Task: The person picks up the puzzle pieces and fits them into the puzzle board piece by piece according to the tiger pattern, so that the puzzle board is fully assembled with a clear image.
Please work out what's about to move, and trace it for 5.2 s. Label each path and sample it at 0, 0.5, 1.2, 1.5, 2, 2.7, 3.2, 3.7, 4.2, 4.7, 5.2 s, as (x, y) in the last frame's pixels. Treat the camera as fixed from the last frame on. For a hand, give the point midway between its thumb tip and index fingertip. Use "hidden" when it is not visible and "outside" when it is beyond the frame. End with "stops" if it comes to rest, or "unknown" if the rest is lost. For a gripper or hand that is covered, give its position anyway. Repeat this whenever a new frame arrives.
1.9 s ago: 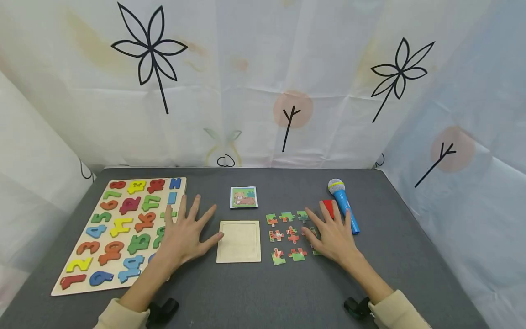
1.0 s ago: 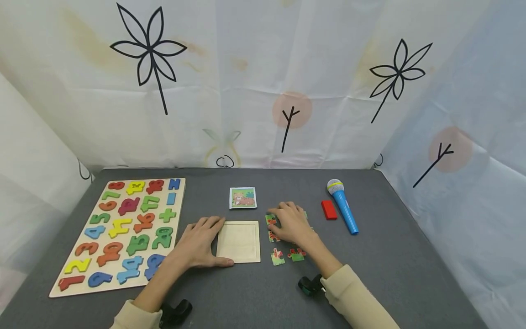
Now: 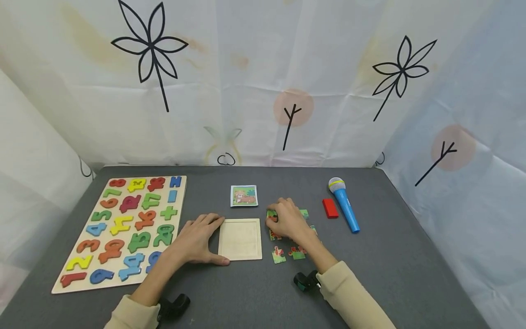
green and orange corner puzzle piece: (272, 215) (250, 218) (230, 225) stops
right hand: (265, 216) (243, 221) (222, 228) (226, 228) (225, 230) (238, 222) (265, 218) (278, 218) stops

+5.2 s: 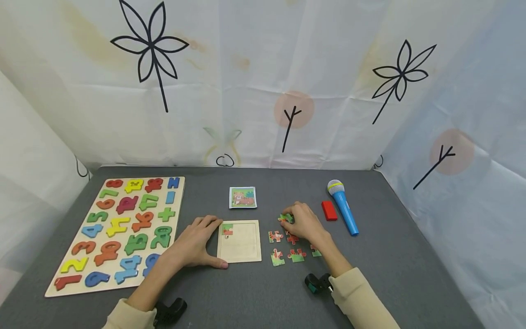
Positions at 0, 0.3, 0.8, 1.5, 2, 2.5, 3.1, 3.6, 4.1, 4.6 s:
green edge puzzle piece: (286, 218) (286, 218) (280, 216) (259, 218) (241, 226) stops
right hand: (281, 221) (281, 221) (274, 218) (252, 221) (233, 229) (231, 231) (230, 232) (232, 228) (257, 217) (285, 216)

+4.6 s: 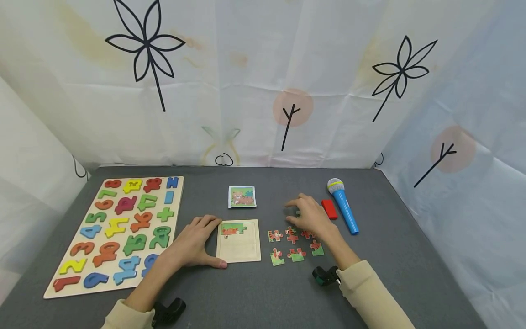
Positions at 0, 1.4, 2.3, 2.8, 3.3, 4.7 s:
green and blue corner puzzle piece: (298, 213) (299, 216) (277, 216) (260, 219) (251, 226) (249, 227)
right hand: (284, 215) (293, 217) (270, 219) (252, 222) (241, 228) (247, 226)

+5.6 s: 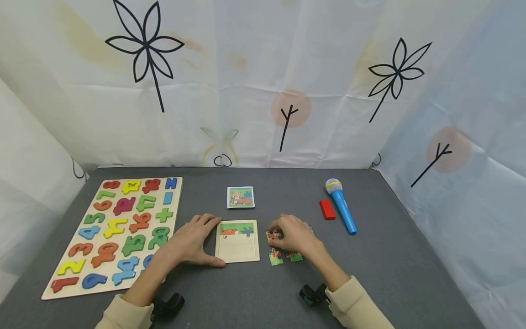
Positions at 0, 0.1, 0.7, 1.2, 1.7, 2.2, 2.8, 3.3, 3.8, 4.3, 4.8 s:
tiger face puzzle piece: (274, 236) (274, 236) (272, 234) (252, 232) (231, 237) (226, 237) stops
right hand: (267, 240) (267, 240) (265, 238) (245, 236) (225, 242) (218, 242) (219, 243) (218, 243) (219, 244) (230, 241) (258, 230)

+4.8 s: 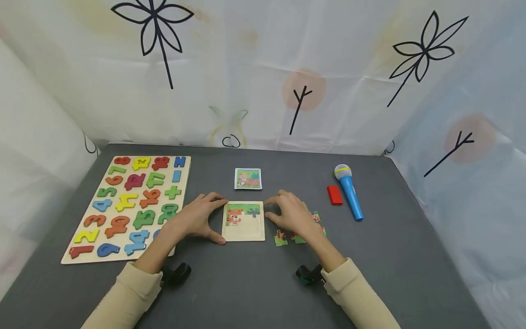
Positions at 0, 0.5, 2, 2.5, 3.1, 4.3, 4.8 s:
orange tiger body puzzle piece: (295, 219) (295, 219) (279, 211) (257, 213) (242, 218) stops
right hand: (263, 213) (288, 215) (271, 216) (248, 218) (236, 223) (248, 216) (281, 212)

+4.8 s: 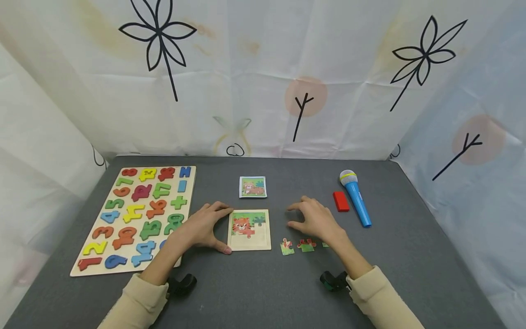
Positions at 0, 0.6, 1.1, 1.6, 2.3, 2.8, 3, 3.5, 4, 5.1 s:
orange and green tiger tail puzzle piece: (319, 224) (318, 224) (319, 225) (320, 225) (288, 218) (261, 226) stops
right hand: (286, 219) (310, 225) (314, 228) (314, 228) (282, 223) (253, 230) (251, 232) (251, 231) (252, 232) (278, 247)

